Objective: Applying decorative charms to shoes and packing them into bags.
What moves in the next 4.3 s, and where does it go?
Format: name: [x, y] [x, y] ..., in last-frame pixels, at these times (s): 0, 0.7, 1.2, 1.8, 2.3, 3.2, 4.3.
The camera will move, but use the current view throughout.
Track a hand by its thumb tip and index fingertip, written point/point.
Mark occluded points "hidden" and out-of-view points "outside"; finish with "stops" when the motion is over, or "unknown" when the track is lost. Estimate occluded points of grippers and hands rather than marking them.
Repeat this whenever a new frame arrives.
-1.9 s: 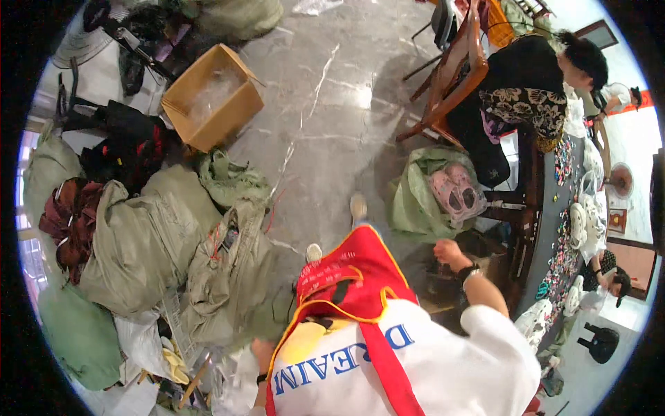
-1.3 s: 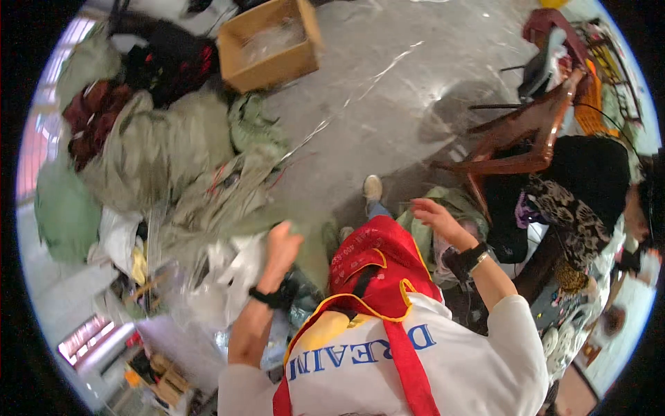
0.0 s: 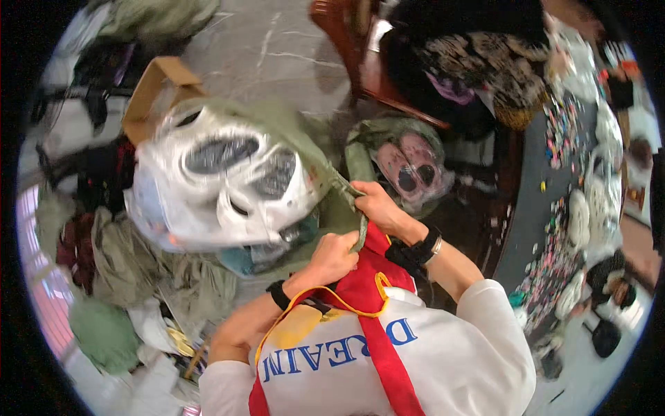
green woven sack of bagged clogs: [244, 182] [284, 152] [291, 153] [318, 168] [319, 164] [325, 141] [325, 141]
left hand: [353, 253]/[352, 246] [326, 234]/[335, 221] [224, 159]/[215, 150] [253, 189]/[255, 176] [250, 176]/[252, 172] [464, 296]/[467, 289] [492, 280]/[493, 274]
right hand: [354, 207]/[337, 200] [388, 211]/[388, 195] [368, 209]/[369, 207] [357, 277]/[355, 276] [383, 314]/[379, 314] [436, 356]/[434, 353] [484, 353]/[485, 352]

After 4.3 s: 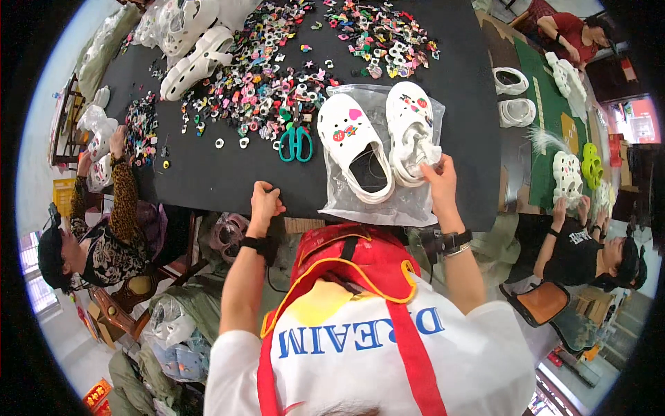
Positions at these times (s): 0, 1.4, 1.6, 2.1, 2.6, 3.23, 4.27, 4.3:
teal scissors: [295, 142] [283, 165] [323, 189] [369, 188] [284, 133] [282, 139] stops
pair of white clogs with pink heart charm: [381, 140] [384, 141] [384, 141] [384, 141] [384, 141] [384, 141] [496, 126] [505, 128]
left hand: [275, 188]/[271, 186] [287, 170]/[298, 158] [327, 198]/[335, 185] [368, 201]/[376, 195] [281, 140]/[274, 121] [286, 173]/[289, 167] [317, 152]/[323, 140] [314, 154]/[319, 142]
right hand: [421, 166]/[429, 155] [409, 189]/[396, 190] [428, 192]/[414, 194] [413, 224]/[404, 227] [506, 249]/[491, 256] [387, 175]/[403, 157] [508, 169]/[512, 164] [514, 169]/[518, 170]

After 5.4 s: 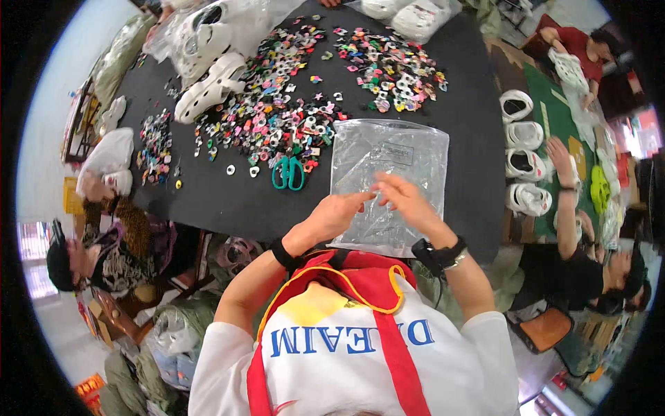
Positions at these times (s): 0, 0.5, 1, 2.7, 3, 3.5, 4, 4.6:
flat clear plastic bag: [389, 177] [389, 177] [389, 177] [502, 152] [485, 143] [485, 143] [485, 143] hidden
large crumpled clear plastic bag: hidden hidden hidden hidden hidden [167, 48] [185, 42] [185, 35]
left hand: [350, 209]/[368, 190] [374, 222]/[383, 214] [331, 236]/[339, 228] [330, 220]/[335, 206] [264, 198]/[264, 185] [117, 155]/[117, 146] [224, 70]/[220, 64] [219, 55]/[203, 36]
right hand: [387, 182]/[379, 173] [484, 276]/[471, 286] [385, 290]/[388, 294] [502, 201]/[500, 198] [489, 197]/[491, 191] [542, 222]/[543, 212] [494, 219]/[495, 212] [448, 190]/[449, 190]

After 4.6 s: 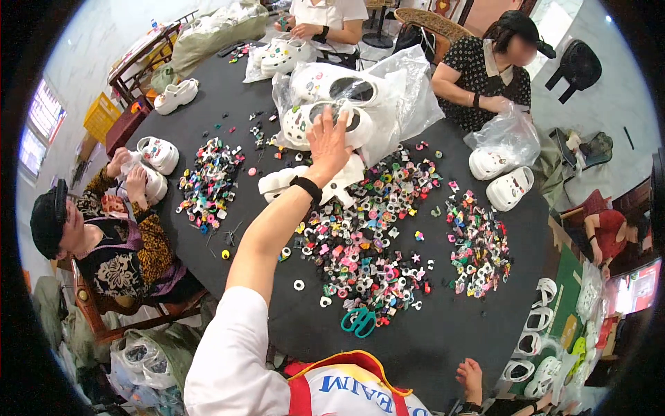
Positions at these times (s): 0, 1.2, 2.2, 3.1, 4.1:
white clog with green cactus charm: [325, 127] [383, 247] [372, 326] [396, 360] [410, 400]
white clog with rainbow and red charms: [335, 87] [432, 217] [414, 286] [429, 325] [454, 388]
large crumpled clear plastic bag: [338, 104] [441, 249] [404, 306] [362, 272] [498, 326]
left hand: [349, 146]/[349, 114] [364, 296]/[378, 292] [351, 285]/[350, 281] [317, 235]/[319, 237] [524, 395]/[533, 383]
right hand: [468, 363]/[467, 360] [434, 337]/[437, 311] [427, 353]/[435, 347] [436, 371]/[439, 360] [420, 392]/[453, 365]

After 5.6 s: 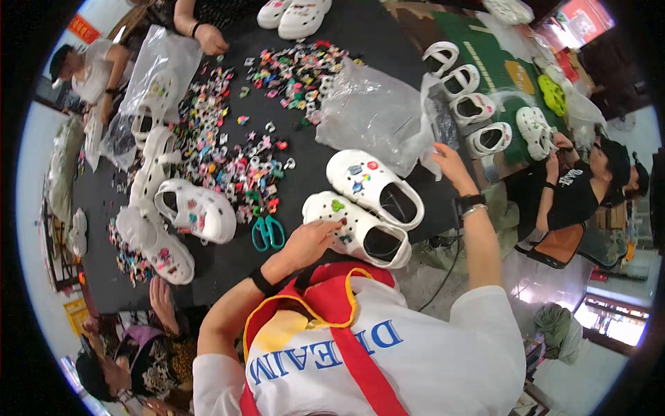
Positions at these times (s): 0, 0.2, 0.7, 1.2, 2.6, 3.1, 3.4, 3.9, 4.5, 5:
teal scissors: [267, 231] [267, 231] [267, 231] [267, 231] [274, 226] [265, 235] [265, 238] [274, 245] [283, 254] [288, 273]
white clog with green cactus charm: [355, 230] [355, 228] [340, 220] [331, 215] [331, 215] [331, 215] [331, 215] [331, 215] [324, 214] [329, 216]
white clog with rainbow and red charms: [374, 188] [374, 188] [357, 173] stops
small clear plastic wrapper: [441, 123] [437, 128] [431, 156] stops
left hand: [333, 237]/[338, 226] [321, 231]/[325, 218] [297, 193]/[290, 177] [278, 207]/[274, 194] [274, 231]/[262, 210] [272, 240]/[258, 221] [278, 235]/[262, 226] [284, 247]/[272, 222] [292, 257]/[280, 229] [297, 281]/[300, 244]
right hand: [431, 156]/[434, 145] [432, 175]/[431, 167] [384, 202]/[392, 190] [404, 143]/[405, 156] [356, 143]/[337, 122] [405, 161]/[406, 155] [412, 177]/[409, 171] [363, 231]/[360, 223] [336, 251]/[335, 241] [387, 232]/[378, 236]

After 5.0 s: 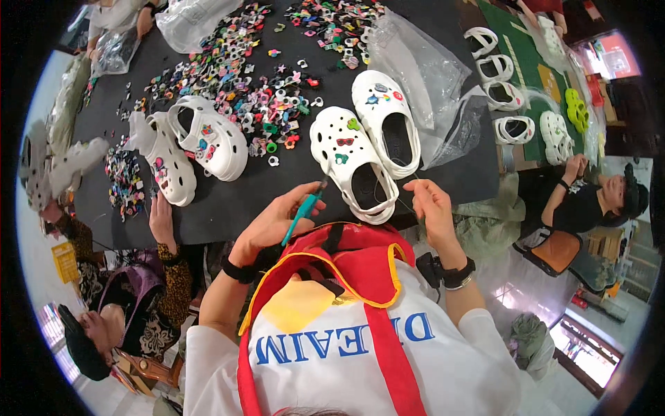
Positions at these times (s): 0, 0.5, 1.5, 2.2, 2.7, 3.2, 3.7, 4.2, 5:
teal scissors: [304, 211] [384, 216] [294, 178] [299, 179] [280, 166] stops
white clog with green cactus charm: [352, 164] [352, 164] [352, 164] [352, 164] [352, 164] [351, 163] [357, 163] [365, 177] [365, 177]
white clog with rainbow and red charms: [387, 122] [387, 122] [387, 122] [387, 122] [387, 122] [384, 113] [388, 112] [378, 110] [384, 110]
left hand: [310, 222]/[320, 183] [392, 221]/[398, 214] [294, 179]/[286, 155] [301, 179]/[288, 156] [312, 166]/[309, 151] [333, 156]/[331, 147] [340, 140]/[341, 132] [356, 126]/[356, 107] [353, 133]/[343, 126]
right hand: [417, 186]/[405, 190] [444, 193]/[428, 201] [394, 264]/[390, 263] [457, 206]/[461, 201] [399, 154]/[393, 152] [392, 112]/[384, 107] [411, 113]/[393, 104] [407, 122]/[384, 109] [367, 131]/[363, 112]

